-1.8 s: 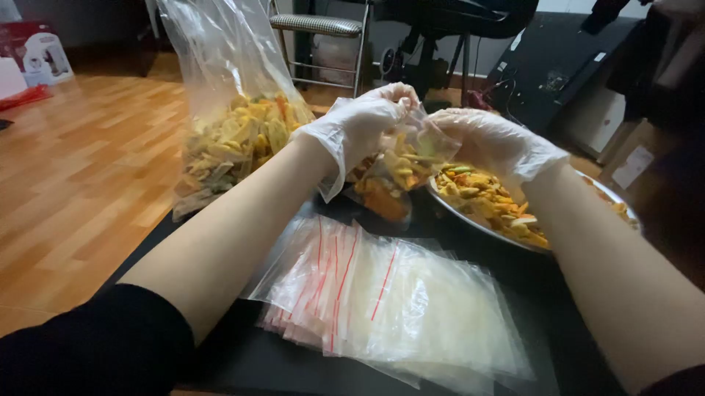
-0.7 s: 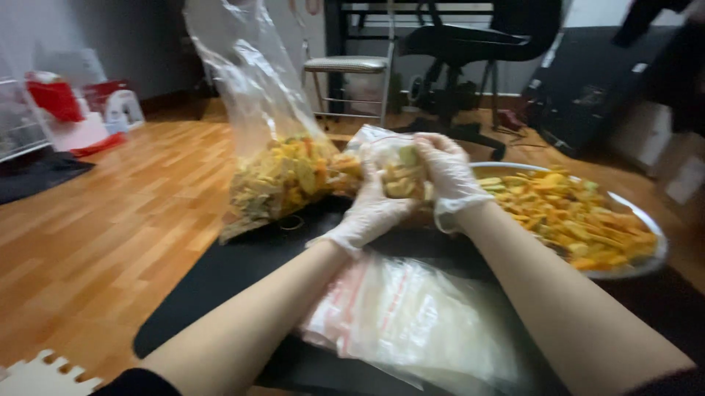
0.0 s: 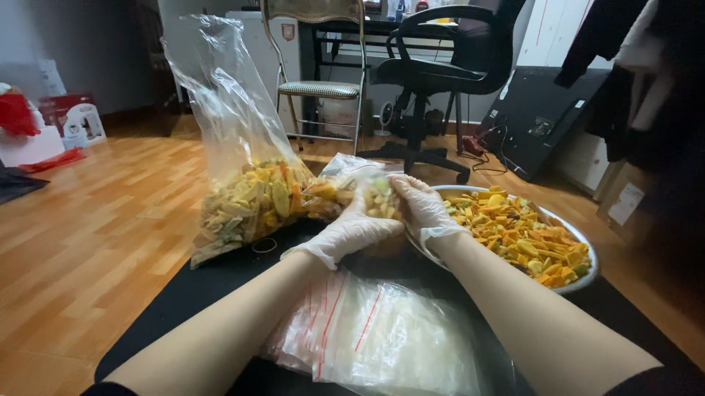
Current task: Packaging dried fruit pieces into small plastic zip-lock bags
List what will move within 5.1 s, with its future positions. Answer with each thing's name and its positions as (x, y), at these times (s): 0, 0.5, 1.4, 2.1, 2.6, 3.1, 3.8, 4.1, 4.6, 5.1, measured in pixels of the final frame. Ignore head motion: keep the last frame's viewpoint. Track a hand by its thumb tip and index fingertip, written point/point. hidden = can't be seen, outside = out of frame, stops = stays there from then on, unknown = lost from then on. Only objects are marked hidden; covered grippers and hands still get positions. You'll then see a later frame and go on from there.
small zip-lock bag full of dried fruit: (382, 206) (384, 181) (393, 170) (388, 177) stops
left hand: (397, 195)/(373, 188) (401, 182)/(387, 171) (411, 184)/(399, 167) (404, 168)/(387, 160) (403, 154)/(394, 159) (413, 160)/(395, 156) (395, 150)/(385, 144) (378, 129)/(364, 123) (372, 139)/(358, 130) (366, 146)/(360, 137)
right hand: (382, 174)/(386, 176) (395, 166)/(386, 172) (390, 173)/(394, 169) (395, 166)/(395, 166) (401, 158)/(393, 170) (408, 158)/(398, 170) (388, 172)/(383, 170) (380, 178)/(386, 174) (401, 165)/(389, 171) (399, 162)/(383, 171)

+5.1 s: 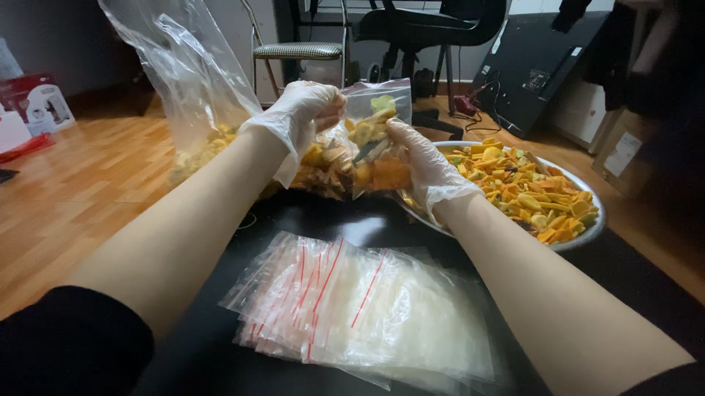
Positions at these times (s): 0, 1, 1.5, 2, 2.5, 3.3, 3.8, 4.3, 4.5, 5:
small zip-lock bag full of dried fruit: (379, 137) (378, 140) (379, 140) (378, 147) (369, 156) (367, 153) stops
left hand: (347, 104)/(340, 94) (354, 105)/(343, 96) (357, 101)/(356, 94) (355, 116)/(350, 100) (394, 112)/(394, 92) (378, 101)/(378, 98) (380, 107)/(372, 105) (375, 107)/(367, 94) (376, 116)/(365, 101) (363, 113)/(357, 107)
right hand: (384, 117)/(368, 130) (381, 121)/(366, 132) (385, 126)/(370, 128) (392, 119)/(372, 130) (383, 125)/(370, 137) (387, 131)/(391, 128) stops

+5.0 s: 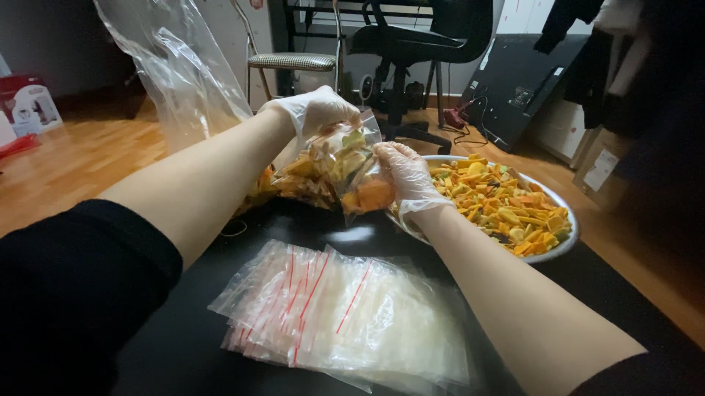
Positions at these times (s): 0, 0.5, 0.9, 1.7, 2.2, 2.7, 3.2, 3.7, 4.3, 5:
small zip-lock bag full of dried fruit: (356, 165) (357, 167) (355, 182) (351, 183) (346, 180) (348, 181) (345, 184) (344, 189) (343, 190) (346, 181)
left hand: (354, 129)/(349, 123) (349, 135)/(342, 125) (347, 148)/(340, 125) (326, 152)/(328, 142) (322, 150)/(322, 144) (326, 147)/(323, 145) (335, 144)/(326, 131) (338, 144)/(322, 124) (340, 148)/(331, 131) (324, 140)/(310, 125)
right hand: (371, 146)/(379, 144) (372, 147)/(379, 143) (358, 130)/(366, 128) (355, 147)/(356, 145) (359, 144)/(360, 143) (354, 141)/(352, 141) (348, 140)/(349, 137) (336, 142)/(339, 140) (343, 146)/(342, 147) (363, 148)/(361, 147)

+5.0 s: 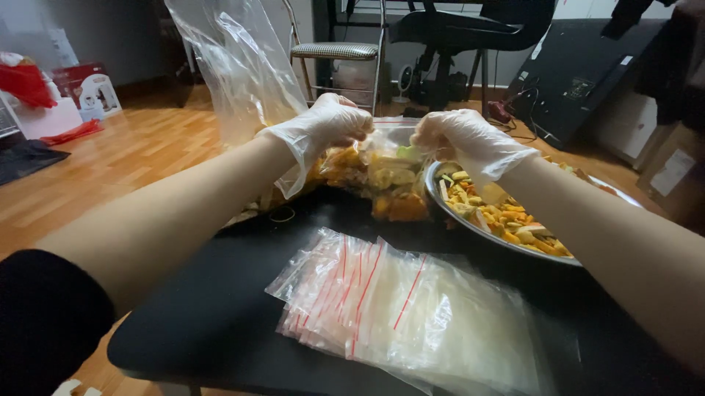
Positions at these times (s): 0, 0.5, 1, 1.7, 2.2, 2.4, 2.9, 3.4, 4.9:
small zip-lock bag full of dried fruit: (397, 172) (397, 172) (398, 171) (407, 135) (430, 133) (408, 143) (405, 162) (410, 160) (408, 155)
left hand: (376, 128)/(360, 113) (382, 127)/(362, 113) (384, 129)/(367, 112) (423, 153)/(413, 138) (396, 161)/(387, 122) (378, 121)/(368, 120) (416, 134)/(405, 123) (417, 142)/(401, 139) (421, 302)/(424, 261)
right hand: (419, 137)/(416, 136) (414, 139)/(407, 137) (410, 134)/(403, 132) (421, 82)/(403, 94) (422, 118)/(431, 122) (393, 123)/(396, 127) (397, 128)/(399, 129) (404, 138)/(398, 156) (423, 120)/(422, 133)

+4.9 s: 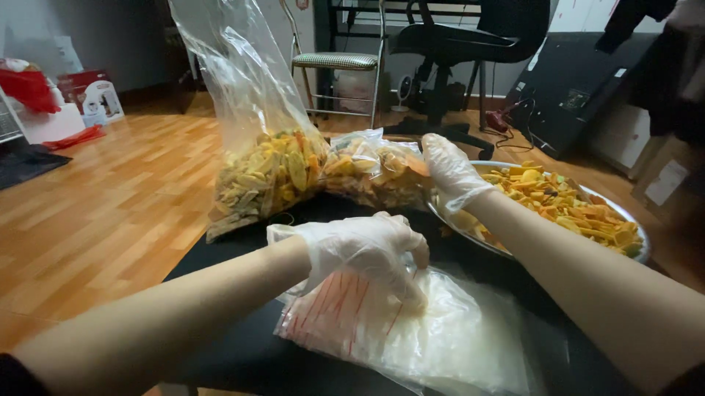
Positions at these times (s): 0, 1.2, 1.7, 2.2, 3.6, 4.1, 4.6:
small clear zip-lock bag with red strip: (441, 319) (425, 220) (426, 219) (422, 218) (370, 200) (388, 190) (408, 188)
left hand: (410, 307)/(415, 268) (388, 140)/(385, 160) (388, 145)/(388, 149) (390, 157)/(393, 152) (437, 164)/(429, 157) (391, 230)/(397, 188) (413, 226)/(414, 188)
right hand: (417, 132)/(417, 144) (384, 154)/(390, 159) (385, 158)/(389, 160) (389, 158)/(401, 156) (408, 103)/(374, 151) (423, 117)/(407, 149) (416, 108)/(386, 153)

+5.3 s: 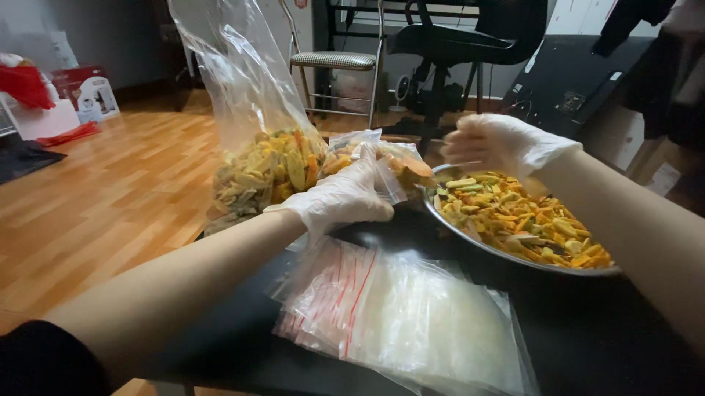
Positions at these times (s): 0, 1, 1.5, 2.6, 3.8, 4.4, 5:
small clear zip-lock bag with red strip: (358, 204) (367, 206) (370, 206) (341, 207) (363, 211) (367, 208) (369, 211)
handful of yellowish dried fruit pieces: hidden (439, 185) (427, 139) (330, 223) (356, 225) (362, 224) (363, 225)
left hand: (390, 213)/(381, 173) (401, 214)/(389, 172) (408, 214)/(396, 170) (384, 203)/(369, 158) (410, 204)/(390, 161) (411, 206)/(401, 158) (412, 208)/(399, 156)
right hand: (455, 131)/(447, 143) (438, 195)/(440, 190) (423, 142)/(418, 135) (394, 218)/(396, 217) (433, 152)/(443, 151) (501, 174)/(516, 184) (463, 201)/(470, 188)

